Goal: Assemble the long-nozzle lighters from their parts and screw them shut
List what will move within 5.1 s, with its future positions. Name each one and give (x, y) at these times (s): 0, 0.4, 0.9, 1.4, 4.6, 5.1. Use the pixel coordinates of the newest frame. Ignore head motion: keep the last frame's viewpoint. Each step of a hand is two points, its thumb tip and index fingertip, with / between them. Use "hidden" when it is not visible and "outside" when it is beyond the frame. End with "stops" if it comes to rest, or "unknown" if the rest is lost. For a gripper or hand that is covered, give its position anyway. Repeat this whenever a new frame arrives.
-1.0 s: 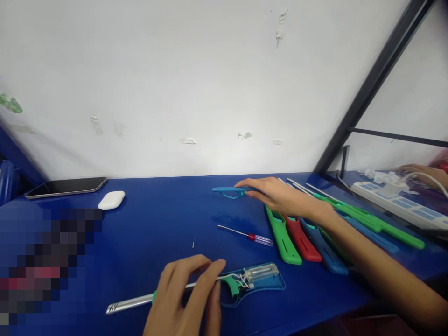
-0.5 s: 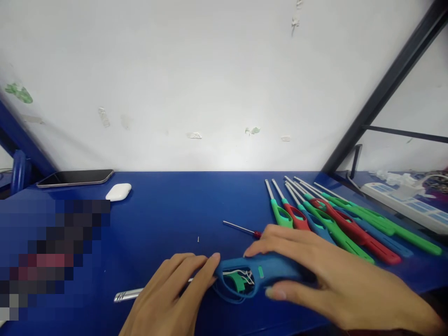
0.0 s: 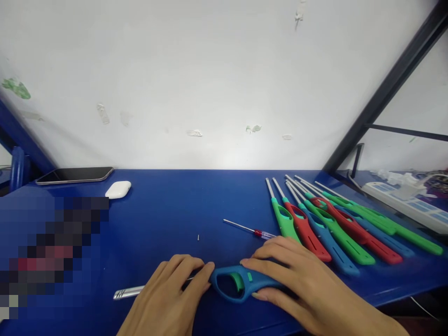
blue long-nozzle lighter: (220, 284) (221, 284) (223, 284) (223, 284) (229, 285) (241, 296)
blue lighter casing half: (252, 281) (251, 279) (251, 279) (255, 281) (257, 278) (254, 296)
left hand: (178, 290)/(214, 267) (177, 292)/(216, 264) (181, 292)/(217, 263) (198, 287)/(216, 267) unknown
right hand: (257, 297)/(237, 266) (257, 293)/(238, 265) (255, 286)/(237, 264) (258, 289)/(246, 270) (266, 288)/(262, 266) (261, 311)/(248, 289)

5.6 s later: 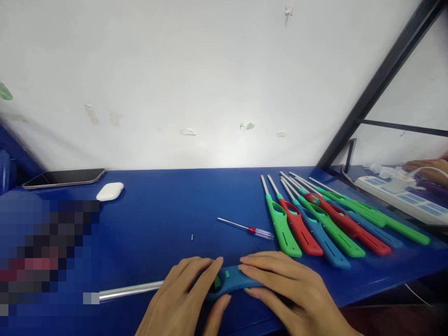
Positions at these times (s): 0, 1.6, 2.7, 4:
blue long-nozzle lighter: (218, 283) (210, 279) (197, 288) (197, 288)
small red-handled screwdriver: (251, 230) (251, 230) (273, 218) (278, 209)
tiny silver screw: (192, 237) (192, 237) hidden (207, 200)
right hand: (252, 289)/(240, 273) (266, 269)/(250, 269) (302, 229)/(283, 219) (299, 217)/(294, 209)

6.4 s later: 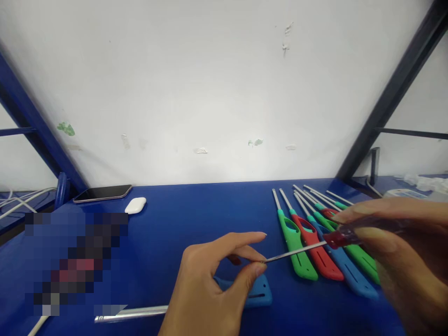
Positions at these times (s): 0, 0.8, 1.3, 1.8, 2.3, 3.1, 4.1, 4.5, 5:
blue long-nozzle lighter: (227, 287) (193, 300) (184, 306) (183, 304) (192, 299) (192, 299) (193, 299) (192, 298) (188, 301)
small red-handled screwdriver: (328, 242) (299, 251) (279, 257) (277, 258) (277, 262) (278, 253) (276, 260) (278, 262) (279, 264)
left hand: (258, 259)/(265, 239) (257, 282)/(273, 279) (256, 296)/(266, 269) (260, 282)/(270, 271) (258, 274)/(273, 294) (263, 268)/(270, 289) (260, 271)/(271, 292) (261, 271)/(270, 292) (264, 271)/(271, 291)
right hand: (344, 231)/(351, 212) (279, 250)/(273, 248) (291, 247)/(261, 238) (283, 248)/(256, 232) (282, 247)/(275, 252) (280, 245)/(268, 233) (284, 246)/(268, 244) (285, 250)/(268, 247) (282, 251)/(277, 257)

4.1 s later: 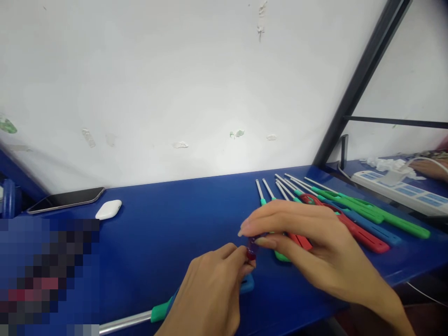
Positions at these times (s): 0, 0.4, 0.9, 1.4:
small red-handled screwdriver: (251, 253) (252, 255) (254, 256) (259, 257)
right hand: (259, 237)/(243, 238) (260, 241)/(242, 241) (257, 243)/(252, 250) (248, 258)/(264, 256)

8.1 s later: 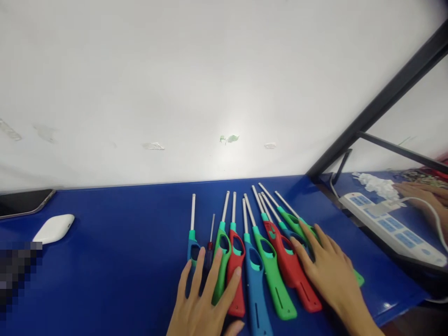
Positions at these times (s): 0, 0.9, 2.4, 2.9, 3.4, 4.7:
blue long-nozzle lighter: (193, 252) (170, 265) stops
bunch of green, red and blue lighters: (273, 261) (249, 250) stops
left hand: (226, 304)/(241, 266) (146, 247)/(153, 231) (153, 218)/(145, 213) unknown
right hand: (291, 240)/(299, 223) (288, 199)/(289, 195) (279, 189)/(283, 186) (281, 189)/(285, 186) (284, 187)/(287, 187) (279, 182)/(283, 178)

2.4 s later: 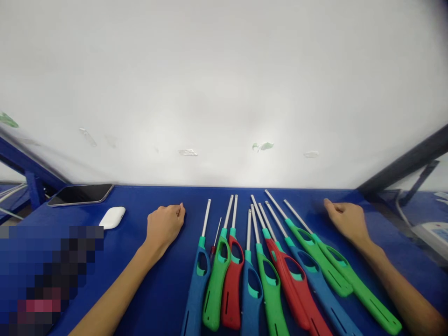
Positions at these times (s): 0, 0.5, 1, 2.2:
right hand: (318, 203)/(324, 200) (321, 203)/(326, 201) (325, 201)/(329, 201) (320, 196)/(325, 191)

